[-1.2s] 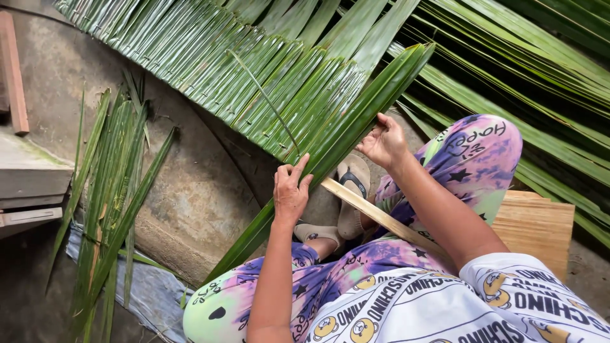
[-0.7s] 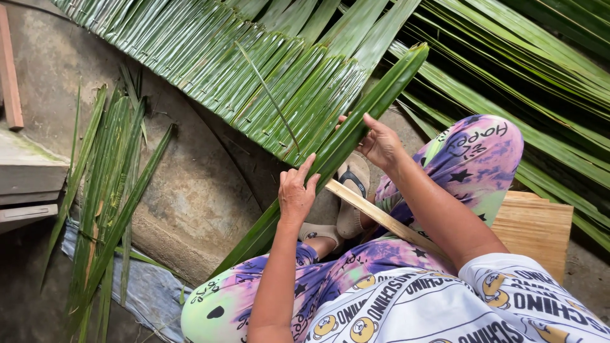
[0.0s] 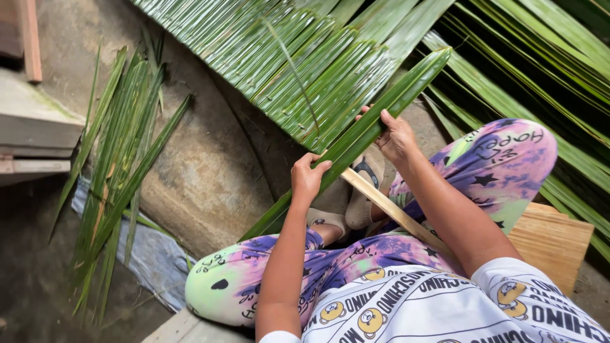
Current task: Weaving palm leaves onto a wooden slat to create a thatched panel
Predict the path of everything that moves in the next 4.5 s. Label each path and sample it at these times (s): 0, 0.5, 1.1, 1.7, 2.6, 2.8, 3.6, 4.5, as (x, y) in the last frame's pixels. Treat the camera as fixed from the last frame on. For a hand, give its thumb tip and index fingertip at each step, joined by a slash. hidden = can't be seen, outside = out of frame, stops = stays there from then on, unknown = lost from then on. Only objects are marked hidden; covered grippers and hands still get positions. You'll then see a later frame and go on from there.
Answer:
long green palm leaf: (351, 145) (345, 152) (341, 152) (341, 156) (345, 152) (345, 152) (346, 142) (358, 130)
left hand: (332, 164)/(324, 160) (325, 168)/(320, 163) (328, 170)/(322, 167) (327, 166)/(323, 164) (338, 160)/(314, 172) (337, 158)/(322, 173) (339, 148)/(327, 152) (339, 147)/(325, 152)
right hand: (383, 110)/(374, 104) (366, 128)/(371, 129) (351, 140)/(355, 144) (344, 144)/(350, 149) (345, 141)/(350, 147) (346, 142)/(350, 147) (344, 142)/(349, 159) (367, 96)/(372, 105)

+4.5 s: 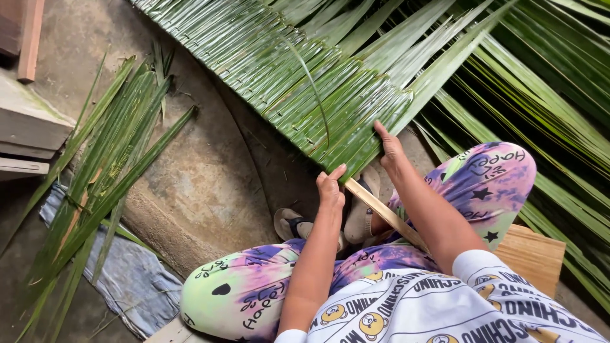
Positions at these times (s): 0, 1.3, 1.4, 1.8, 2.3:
left hand: (347, 164)/(332, 169) (325, 168)/(338, 167) (323, 165)/(336, 167) (324, 163)/(335, 168) (319, 161)/(329, 171)
right hand: (374, 119)/(376, 127) (396, 120)/(403, 129) (397, 122)/(401, 132) (396, 124)/(402, 133) (399, 132)/(407, 142)

